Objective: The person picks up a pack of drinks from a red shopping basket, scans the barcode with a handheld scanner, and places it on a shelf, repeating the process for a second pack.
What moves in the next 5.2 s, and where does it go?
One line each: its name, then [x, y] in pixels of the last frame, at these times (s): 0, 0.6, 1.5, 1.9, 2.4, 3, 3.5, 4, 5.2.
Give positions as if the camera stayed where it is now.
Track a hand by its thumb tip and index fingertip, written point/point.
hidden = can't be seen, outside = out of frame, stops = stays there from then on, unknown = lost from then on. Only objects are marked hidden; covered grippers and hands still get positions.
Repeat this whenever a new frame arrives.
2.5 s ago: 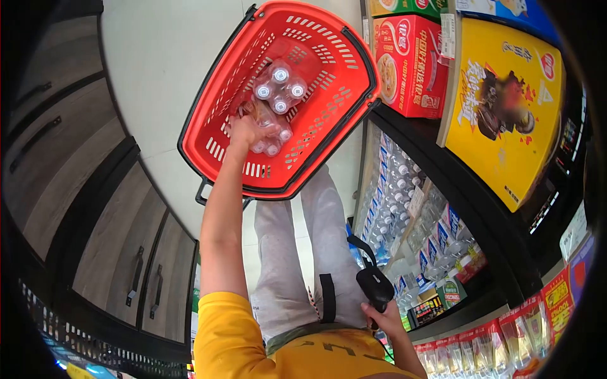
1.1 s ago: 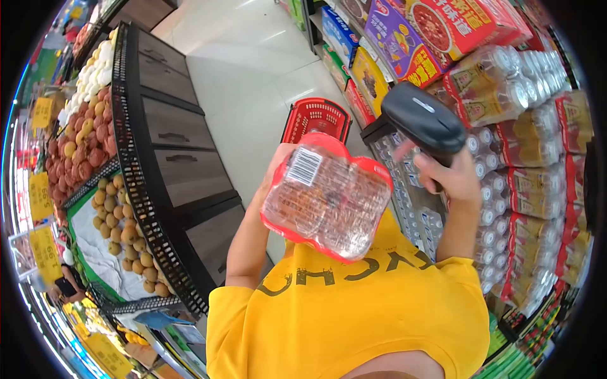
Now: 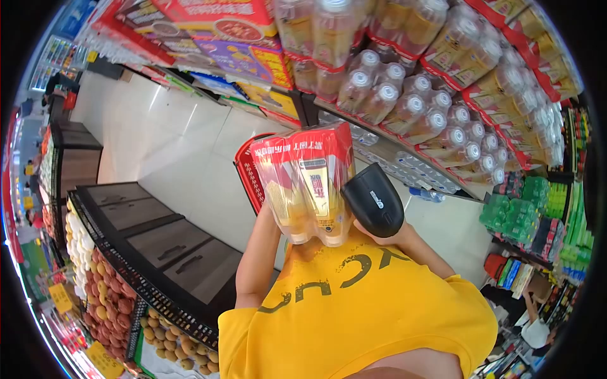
black handheld barcode scanner: [374, 199] [478, 98] [464, 33] [482, 58] [482, 99] [458, 112] [425, 134] [309, 206] [370, 187]
shrink-wrapped four-pack of drinks: [305, 185] [399, 99] [392, 50] [395, 56] stops
left hand: [291, 164]/[307, 164] [366, 85]/[381, 90] [384, 96]/[380, 92] [367, 114]/[368, 116] [305, 185]/[307, 189] [283, 227]/[285, 230] [273, 238]/[275, 238] [281, 242]/[283, 243] [299, 250]/[301, 251]
right hand: [354, 229]/[353, 209] [450, 135]/[455, 98] [444, 36]/[444, 42] [469, 64]/[463, 55] [466, 103]/[465, 92] [438, 114]/[439, 106] [398, 140]/[400, 125] [322, 230]/[311, 209] [379, 201]/[377, 189]

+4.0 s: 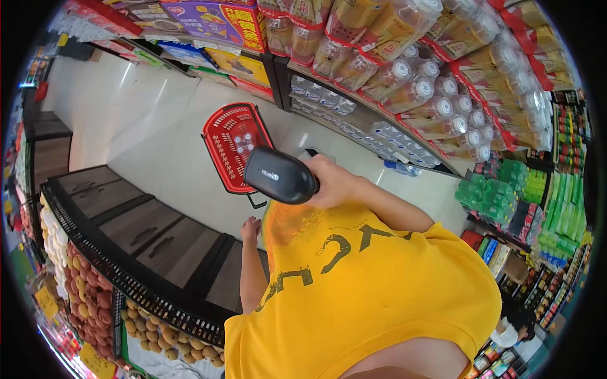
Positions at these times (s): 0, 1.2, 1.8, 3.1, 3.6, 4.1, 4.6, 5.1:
black handheld barcode scanner: [281, 175] [348, 156] [307, 162] [282, 146] [281, 137] [272, 125] [469, 154] [487, 203]
shrink-wrapped four-pack of drinks: [244, 143] [244, 143] [244, 143] [243, 138] [207, 143] [278, 192] [333, 189] [375, 187]
left hand: [252, 217]/[255, 218] [272, 225]/[274, 226] [261, 241]/[265, 242] [244, 138]/[243, 145] [208, 150]/[214, 161] [240, 199]/[232, 185] unknown
right hand: [297, 203]/[284, 178] [358, 171]/[356, 158] [315, 175]/[315, 163] [280, 152]/[284, 149] [276, 139]/[278, 143] [282, 146]/[271, 147] [478, 180]/[462, 165] [493, 230]/[483, 219]

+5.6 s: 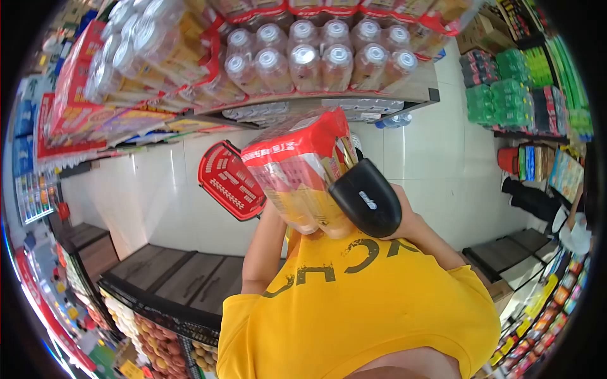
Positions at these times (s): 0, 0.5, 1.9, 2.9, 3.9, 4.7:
black handheld barcode scanner: [366, 197] [489, 167] [463, 72] [405, 164] [277, 128] outside
shrink-wrapped four-pack of drinks: [303, 172] [436, 134] [448, 57] [430, 63] stops
left hand: [285, 151]/[300, 143] [405, 125]/[419, 128] [397, 91]/[399, 93] [270, 169]/[279, 163] [239, 191]/[247, 184] [227, 177]/[235, 170]
right hand: [358, 222]/[354, 191] [465, 178]/[470, 169] [458, 69]/[454, 72] [399, 173]/[403, 176] [291, 149]/[288, 138] outside/[164, 0]

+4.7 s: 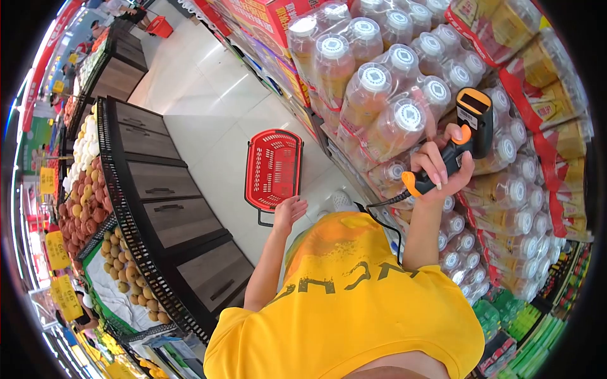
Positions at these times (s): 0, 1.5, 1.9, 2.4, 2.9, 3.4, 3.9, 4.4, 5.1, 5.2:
black handheld barcode scanner: [469, 128] [374, 238] [303, 277] [318, 271] [360, 215] [338, 177] [362, 194] [309, 252] [345, 209] [330, 214]
shrink-wrapped four-pack of drinks: [393, 106] [334, 185] [305, 182] [281, 177] [294, 200] hidden hidden hidden [297, 214] [301, 218]
left hand: [292, 198]/[299, 197] [308, 157]/[340, 160] [267, 159]/[294, 153] [265, 143]/[290, 125] [277, 153]/[304, 146] unknown
right hand: [468, 155]/[459, 136] [364, 271]/[344, 232] [322, 287]/[308, 272] [333, 284]/[310, 253] [355, 256]/[349, 221] [339, 213]/[344, 205] [351, 239]/[351, 203] [313, 275]/[303, 243] [339, 248]/[338, 219] [329, 252]/[328, 224]

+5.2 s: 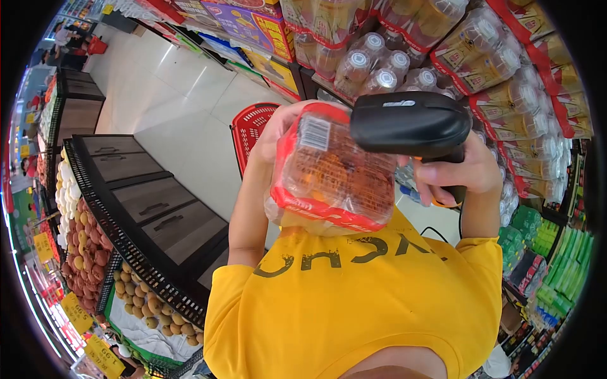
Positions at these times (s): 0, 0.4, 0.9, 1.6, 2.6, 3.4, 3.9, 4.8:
black handheld barcode scanner: [410, 126] [404, 129] [406, 123] [380, 176] [263, 159] [279, 124] [308, 111] [355, 148]
shrink-wrapped four-pack of drinks: [332, 171] [338, 171] [341, 169] hidden [270, 180] [268, 161] [264, 158] [265, 156]
left hand: [300, 145]/[336, 110] [313, 145]/[346, 109] [315, 140]/[347, 107] unknown
right hand: [424, 171]/[408, 140] [420, 179]/[410, 154] [421, 170]/[414, 153] [396, 206]/[378, 158] [273, 185]/[276, 175] [285, 141]/[288, 134] [310, 121]/[313, 121] [352, 160]/[356, 160]

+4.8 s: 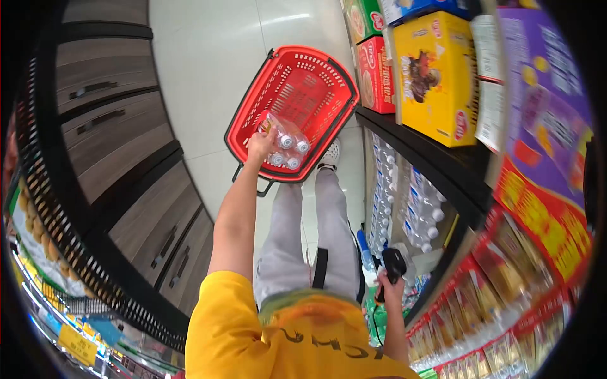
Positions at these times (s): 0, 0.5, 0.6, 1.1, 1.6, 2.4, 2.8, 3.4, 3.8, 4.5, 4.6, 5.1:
black handheld barcode scanner: [393, 265] [371, 250] [370, 245] [378, 262] [415, 378] hidden hidden hidden outside hidden hidden hidden
shrink-wrapped four-pack of drinks: [285, 142] [278, 126] [279, 125] [275, 130] [275, 130] [275, 130] [275, 130] hidden hidden hidden hidden hidden
shrink-wrapped four-pack of drinks: hidden hidden hidden hidden hidden hidden hidden outside [349, 354] outside outside outside
left hand: [276, 127]/[271, 141] [264, 112]/[262, 118] [264, 114]/[262, 118] [272, 181]/[268, 175] [254, 238]/[258, 233] [288, 236]/[289, 230] [279, 248]/[279, 244] unknown
right hand: [380, 275]/[382, 274] [362, 259]/[364, 259] [362, 255]/[364, 254] [368, 273]/[371, 272] outside unknown

